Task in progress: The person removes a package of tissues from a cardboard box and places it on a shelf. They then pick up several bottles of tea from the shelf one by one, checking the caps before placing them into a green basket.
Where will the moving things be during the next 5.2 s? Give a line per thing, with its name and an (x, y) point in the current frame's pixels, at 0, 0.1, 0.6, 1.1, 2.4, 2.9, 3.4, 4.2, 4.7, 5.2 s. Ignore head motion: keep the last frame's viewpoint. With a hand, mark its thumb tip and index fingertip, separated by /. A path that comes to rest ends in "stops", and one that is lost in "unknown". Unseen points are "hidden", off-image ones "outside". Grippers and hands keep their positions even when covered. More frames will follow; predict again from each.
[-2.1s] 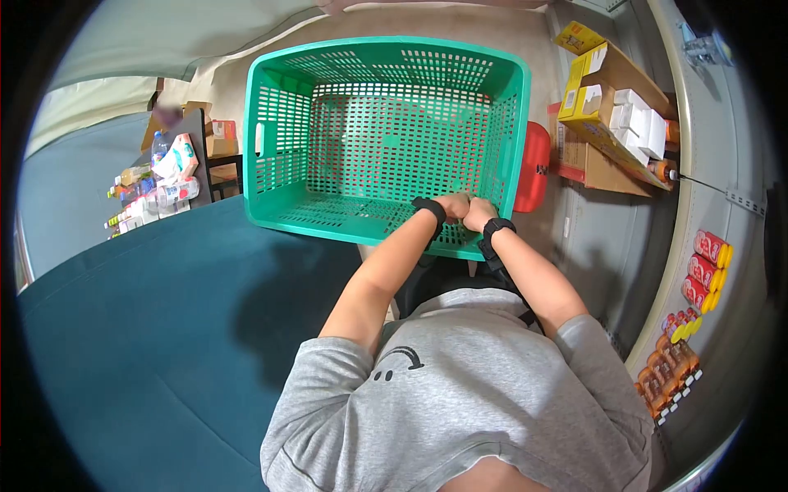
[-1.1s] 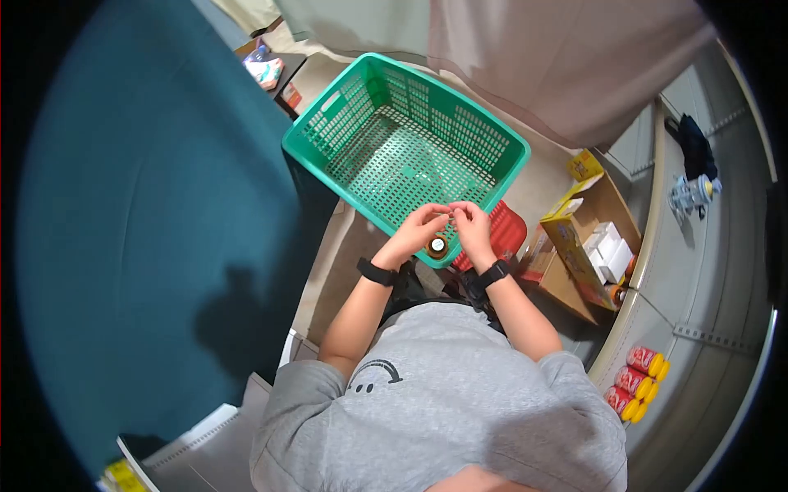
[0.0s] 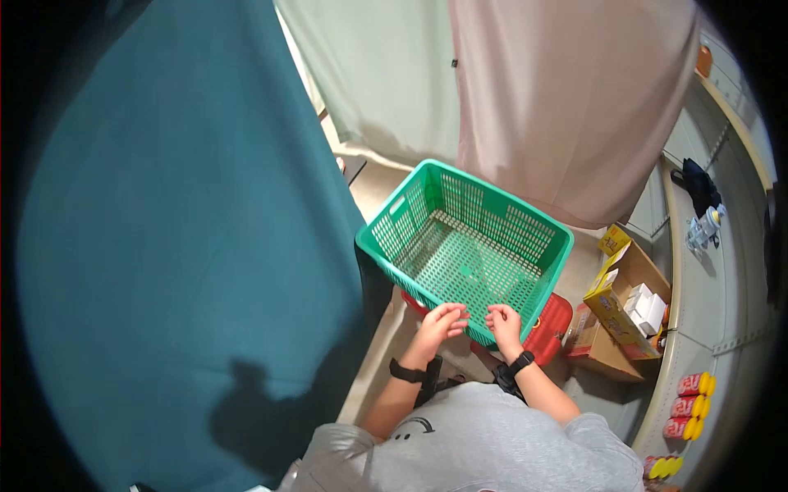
left hand: (456, 311)/(463, 309) (450, 311)/(458, 308) (436, 309)/(445, 310) (475, 334)/(482, 336) outside outside outside unknown
right hand: (495, 310)/(488, 309) (493, 311)/(487, 309) (497, 325)/(493, 322) (526, 373)/(521, 368) outside outside outside unknown

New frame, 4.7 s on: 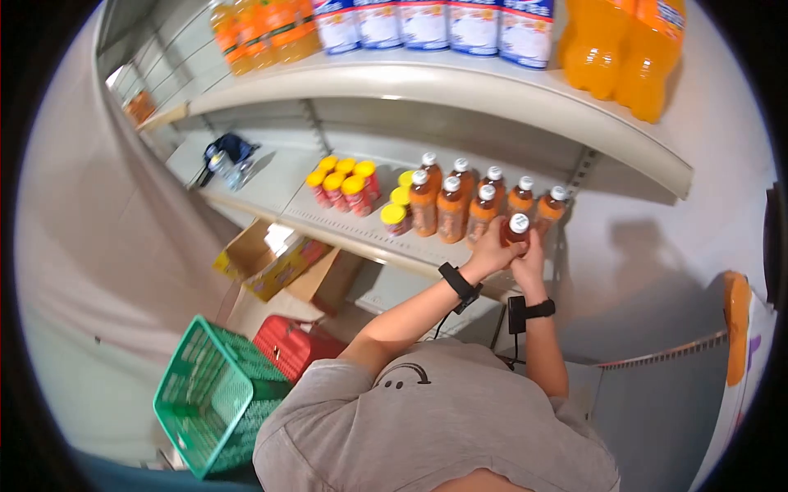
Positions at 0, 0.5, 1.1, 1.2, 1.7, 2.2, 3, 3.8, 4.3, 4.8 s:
amber tea bottle with white cap: (515, 234) (431, 281) (355, 312) (341, 322) (274, 364) (235, 405) (215, 399) (244, 378) (254, 378) (264, 379)
left hand: (518, 245)/(503, 219) (438, 304)/(409, 281) (361, 331)/(335, 313) (344, 340)/(320, 324) (270, 382)/(252, 371) (226, 417)/(217, 410) (204, 403)/(197, 401) (227, 374)/(222, 369) (238, 374)/(233, 367) (248, 375)/(244, 369)
right hand: (508, 246)/(518, 224) (425, 303)/(430, 271) (354, 338)/(351, 301) (340, 347)/(334, 312) (272, 386)/(262, 357) (233, 421)/(219, 397) (210, 409)/(199, 389) (232, 382)/(225, 365) (239, 382)/(236, 365) (247, 382)/(247, 370)

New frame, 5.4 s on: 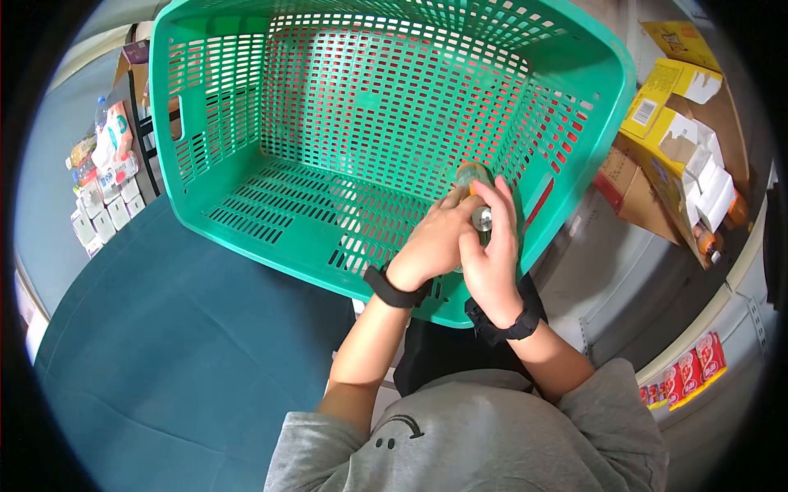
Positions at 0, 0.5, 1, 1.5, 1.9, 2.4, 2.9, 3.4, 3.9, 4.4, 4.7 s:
amber tea bottle with white cap: (477, 199) (475, 221) stops
left hand: (475, 237)/(485, 196) (401, 366)/(399, 319) (302, 444)/(290, 421) (311, 450)/(311, 435) (321, 445)/(329, 437) (400, 454)/(413, 446) (474, 467)/(484, 457) (511, 465)/(517, 456) (526, 468)/(531, 459) (552, 462)/(556, 455) (581, 464)/(597, 460)
right hand: (478, 230)/(484, 184) (519, 299)/(509, 258) outside/(379, 478) outside/(364, 465) (339, 449)/(337, 432) (410, 443)/(417, 430) (469, 467)/(468, 460) (510, 477)/(510, 471) (528, 465)/(530, 460) (545, 463)/(549, 458) (566, 465)/(572, 459)

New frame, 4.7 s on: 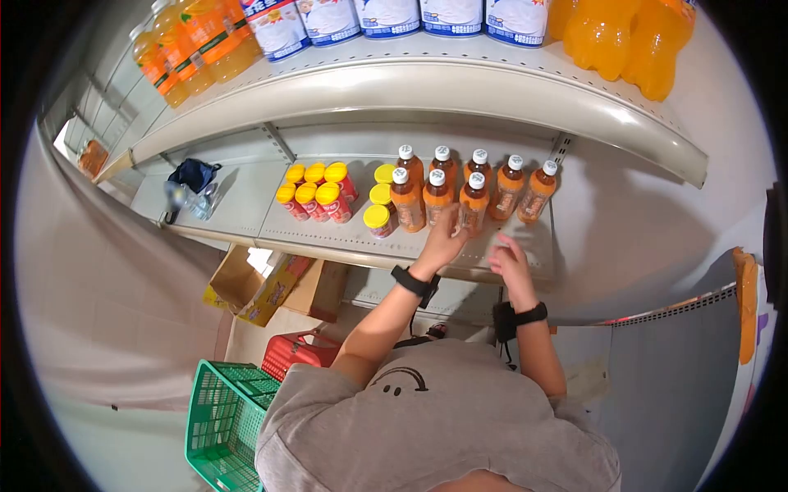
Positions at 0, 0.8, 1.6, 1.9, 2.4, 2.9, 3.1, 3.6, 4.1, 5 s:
amber tea bottle with white cap: (472, 205) (482, 207) (486, 290) (463, 322) (415, 350) (346, 397) (316, 412) (280, 445) (250, 441) (242, 401)
left hand: (469, 230)/(456, 204) (482, 222)/(472, 188) (486, 307)/(479, 279) (463, 342)/(452, 322) (417, 370)/(399, 360) (343, 418)/(322, 410) (311, 437)/(291, 430) (272, 467)/(254, 460) (241, 455)/(225, 450) (228, 405)/(218, 400)
right hand: (496, 249)/(493, 241) (473, 216)/(485, 198) (476, 306)/(493, 270) (452, 342)/(455, 314) (406, 371)/(406, 347) (338, 419)/(333, 399) (311, 434)/(305, 415) (277, 462)/(267, 445) (245, 458)/(234, 438) (229, 408)/(223, 392)

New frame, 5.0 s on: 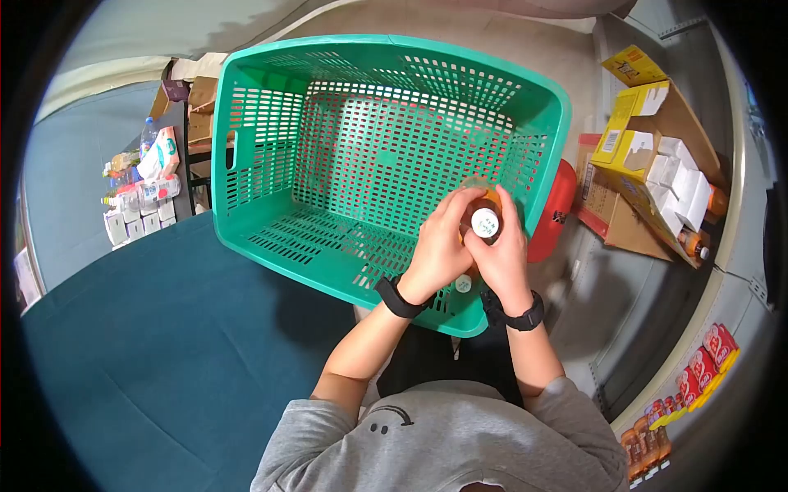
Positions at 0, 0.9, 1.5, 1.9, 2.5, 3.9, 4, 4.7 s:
amber tea bottle with white cap: (483, 218) (487, 202) (489, 200) (484, 215) stops
left hand: (482, 234)/(480, 192) (493, 215)/(484, 192) (504, 214)/(493, 188) (492, 255)/(487, 226) (340, 390)/(336, 374) (479, 487)/(497, 483) outside/(510, 488) outside
right hand: (470, 229)/(501, 186) (460, 226)/(482, 200) (462, 223)/(479, 187) (437, 288)/(449, 250) (328, 433)/(324, 417) outside outside outside

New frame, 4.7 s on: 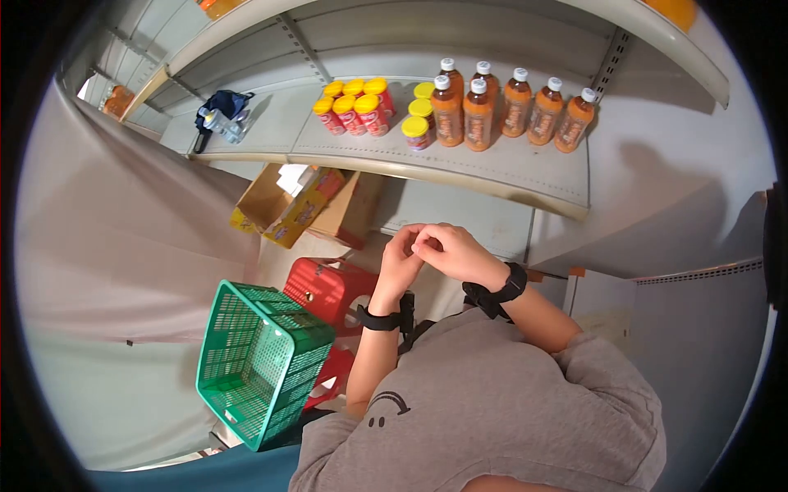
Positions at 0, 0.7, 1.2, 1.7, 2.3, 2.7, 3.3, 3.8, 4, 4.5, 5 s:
amber tea bottle with white cap: (478, 116) (478, 116) (478, 116) (482, 108) (491, 131) (499, 157) (466, 225) (363, 266) (327, 295) (284, 342) (271, 354)
left hand: (428, 245)/(428, 229) (472, 187)/(469, 170) (474, 113)/(467, 94) (481, 104)/(477, 89) (492, 131)/(487, 109) (499, 163)/(495, 136) (465, 241)/(451, 219) (351, 291)/(333, 275) (313, 322)/(297, 307) (271, 365)/(259, 356) (256, 369)/(247, 364)
right hand: (416, 249)/(424, 248) (472, 185)/(474, 184) (487, 121)/(502, 107) (478, 114)/(489, 100) (483, 134)/(497, 113) (491, 162)/(503, 135) (454, 242)/(456, 215) (352, 287)/(345, 260) (318, 317)/(307, 294) (276, 362)/(262, 344) (265, 368)/(253, 353)

